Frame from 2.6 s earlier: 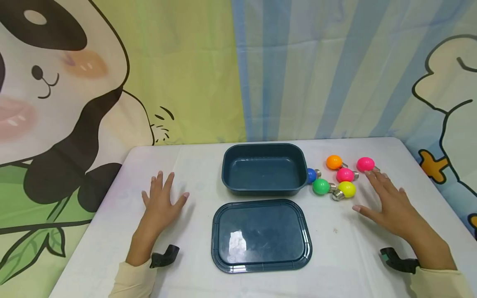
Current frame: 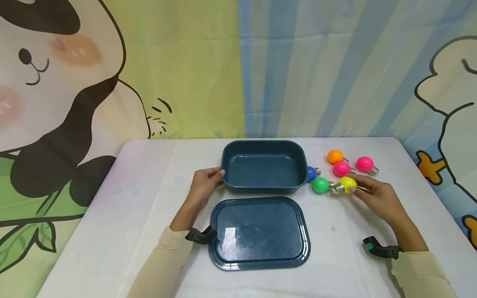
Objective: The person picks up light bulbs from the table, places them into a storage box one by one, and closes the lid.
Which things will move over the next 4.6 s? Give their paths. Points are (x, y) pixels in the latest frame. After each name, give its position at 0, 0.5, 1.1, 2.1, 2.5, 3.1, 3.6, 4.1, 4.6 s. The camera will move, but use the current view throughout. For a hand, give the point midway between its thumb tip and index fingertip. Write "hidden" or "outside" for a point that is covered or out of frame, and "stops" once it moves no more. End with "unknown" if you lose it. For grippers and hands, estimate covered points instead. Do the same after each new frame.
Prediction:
yellow light bulb: (347, 185) (344, 177) (335, 170) (313, 159) (308, 154) (297, 146) (283, 145) (273, 144) (264, 146)
right hand: (348, 182) (346, 176) (338, 167) (316, 156) (310, 150) (299, 142) (284, 141) (273, 140) (263, 142)

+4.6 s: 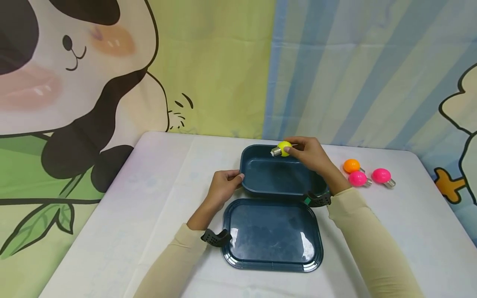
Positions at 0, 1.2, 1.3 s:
yellow light bulb: (283, 149) (270, 155) (269, 156)
right hand: (283, 145) (269, 151) (267, 151)

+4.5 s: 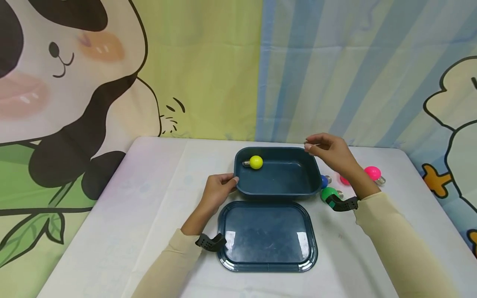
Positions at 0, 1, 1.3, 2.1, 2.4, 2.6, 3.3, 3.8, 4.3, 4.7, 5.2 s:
green light bulb: (329, 195) (329, 195) (329, 195) (331, 196) (332, 195) (333, 191) (334, 179) (317, 168) (304, 166) (291, 165) (280, 167)
right hand: (305, 144) (335, 182) (333, 188) (330, 195) (332, 194) (334, 190) (334, 178) (318, 167) (304, 165) (291, 164) (280, 166)

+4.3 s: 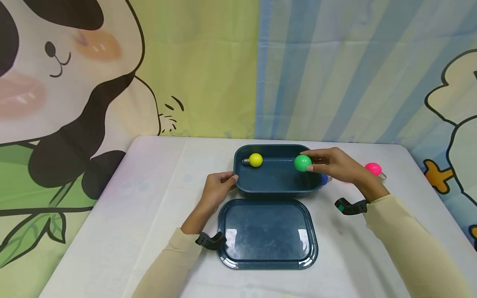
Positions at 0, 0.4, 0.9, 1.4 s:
green light bulb: (303, 163) (290, 163) (280, 164) (268, 163)
right hand: (304, 162) (291, 161) (279, 163) (266, 162)

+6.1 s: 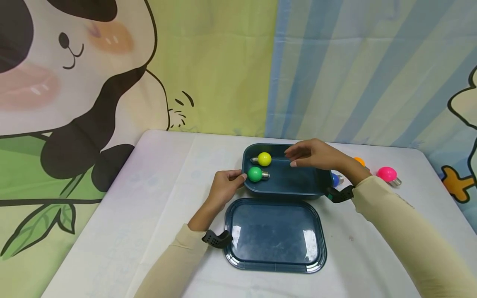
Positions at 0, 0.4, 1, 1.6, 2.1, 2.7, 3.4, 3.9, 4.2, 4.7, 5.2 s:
blue light bulb: (335, 180) (335, 180) (335, 180) (335, 180) (335, 180) (336, 178) (338, 176) (343, 163) (344, 154) (327, 150) (306, 149)
right hand: (287, 159) (296, 160) (320, 157) (339, 164) (338, 171) (333, 176) (335, 176) (344, 161) (345, 153) (328, 147) (306, 146)

